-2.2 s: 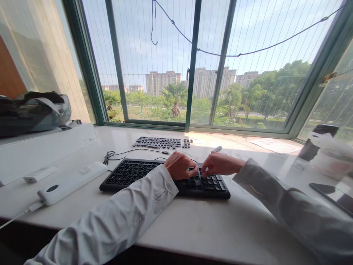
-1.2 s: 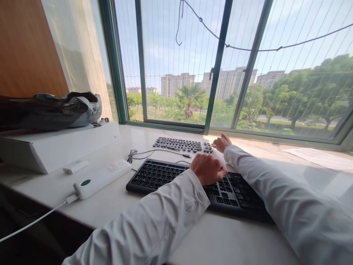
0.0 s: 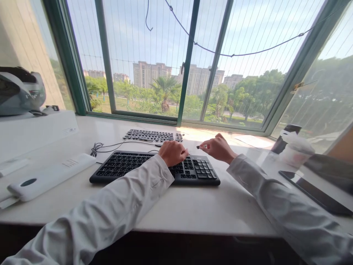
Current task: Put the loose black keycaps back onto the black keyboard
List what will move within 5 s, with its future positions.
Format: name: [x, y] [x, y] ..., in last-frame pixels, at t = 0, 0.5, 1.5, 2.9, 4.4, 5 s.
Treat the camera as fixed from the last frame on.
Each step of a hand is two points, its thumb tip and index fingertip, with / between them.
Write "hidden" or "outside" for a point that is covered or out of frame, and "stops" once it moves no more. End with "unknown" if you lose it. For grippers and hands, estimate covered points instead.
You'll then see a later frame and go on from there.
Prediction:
black keycap: [198, 147] [198, 162] [196, 163] [193, 163] [196, 163] [196, 164]
left hand: [188, 149]/[180, 155] [191, 153]/[182, 157] [192, 153]/[183, 158] [192, 154]/[184, 159] [196, 165]/[190, 166] [198, 164]/[188, 167]
right hand: [200, 146]/[200, 148] [197, 163]/[198, 163] [197, 164]/[194, 162] [199, 165]/[192, 166] [198, 164]/[204, 164] [201, 166]/[204, 168]

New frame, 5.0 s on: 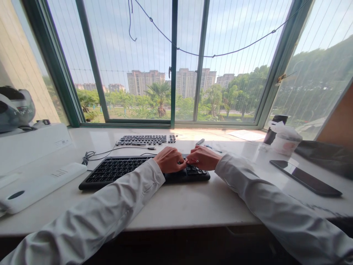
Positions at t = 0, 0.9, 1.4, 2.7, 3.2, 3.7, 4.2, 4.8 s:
left hand: [187, 162]/[179, 166] [186, 160]/[178, 165] [183, 153]/[177, 159] [181, 155]/[178, 157] [179, 157]/[175, 158] stops
right hand: [191, 163]/[195, 165] [190, 160]/[198, 162] [189, 168]/[201, 165] [192, 152]/[192, 147] [181, 138]/[181, 137] [178, 137]/[178, 135] [179, 136]/[179, 135] [181, 133]/[183, 135]

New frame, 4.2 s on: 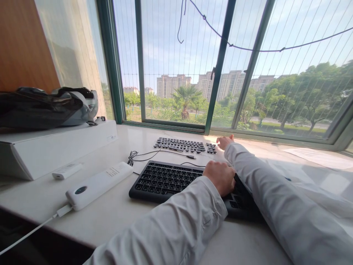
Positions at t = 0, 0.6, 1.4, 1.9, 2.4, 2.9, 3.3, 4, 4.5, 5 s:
black keycap: hidden [218, 142] [242, 172] [242, 176] [242, 180] stops
left hand: [234, 178]/[229, 177] [234, 178]/[228, 177] [238, 170]/[234, 165] [242, 177]/[239, 175] [243, 181]/[233, 183] [243, 181]/[233, 183] [241, 183]/[236, 185] stops
right hand: [217, 145]/[217, 144] [221, 142]/[223, 145] [249, 176]/[245, 173] [249, 180]/[243, 176] [246, 182]/[240, 179] [247, 183]/[241, 179] [248, 185]/[243, 184] [244, 182]/[242, 179] stops

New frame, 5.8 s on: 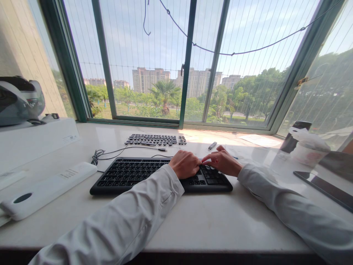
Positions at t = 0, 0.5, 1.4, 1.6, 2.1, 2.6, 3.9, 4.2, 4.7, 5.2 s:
left hand: [198, 166]/[198, 167] [198, 167]/[198, 168] [199, 166]/[198, 168] [198, 167]/[200, 167] [202, 166]/[199, 167] [202, 165]/[198, 167] [172, 153]/[170, 151] [175, 153]/[172, 150] [175, 156]/[172, 154] [175, 156]/[173, 153]
right hand: [203, 164]/[203, 163] [203, 163]/[203, 164] [203, 164]/[203, 163] [203, 164]/[204, 164] [206, 168]/[213, 173] [205, 168]/[212, 173] [208, 161]/[207, 154] [211, 159]/[208, 155] [188, 144]/[189, 143] [186, 142]/[187, 141]

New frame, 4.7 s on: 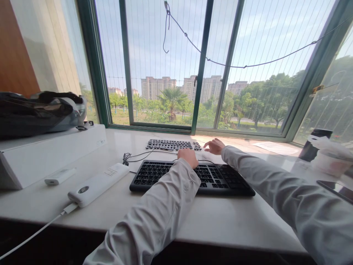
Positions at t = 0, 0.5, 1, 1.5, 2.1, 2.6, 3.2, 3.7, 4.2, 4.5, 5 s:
black keycap: hidden [202, 147] [219, 177] [227, 184] stops
left hand: [195, 160]/[191, 158] [195, 160]/[192, 157] [205, 157]/[202, 160] [225, 181]/[218, 182] [228, 185]/[220, 182] [227, 184]/[222, 181] [227, 186]/[220, 184] [226, 188]/[219, 184] [226, 188]/[219, 184] [225, 187]/[220, 184] [224, 180]/[218, 178]
right hand: [204, 150]/[204, 148] [202, 148]/[203, 147] [224, 179]/[219, 178] [228, 187]/[228, 186] [229, 188]/[228, 188] [228, 185]/[227, 184] [230, 186]/[229, 187] [228, 187]/[232, 187] [233, 190]/[240, 192] [233, 191]/[242, 195] [233, 184]/[231, 186]

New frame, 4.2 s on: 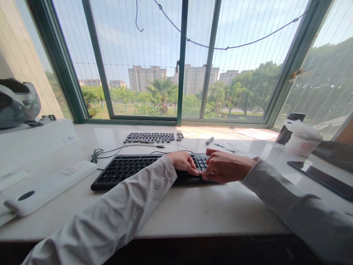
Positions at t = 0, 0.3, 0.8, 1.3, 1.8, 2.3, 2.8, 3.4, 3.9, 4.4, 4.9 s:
black keycap: hidden hidden hidden hidden hidden hidden hidden [182, 137] [194, 146] [195, 147] [198, 145]
left hand: [200, 177]/[195, 173] [199, 177]/[196, 173] [199, 170]/[194, 168] [190, 160]/[185, 158] [182, 151]/[176, 153] [176, 152]/[174, 151] [175, 153]/[174, 151] [176, 150]/[173, 150] [194, 151]/[193, 141] [196, 149]/[196, 144] [199, 149]/[198, 144]
right hand: [205, 179]/[214, 181] [204, 180]/[214, 183] [204, 173]/[204, 175] [203, 178]/[204, 180] [202, 150]/[208, 157] [185, 140]/[190, 141] unknown

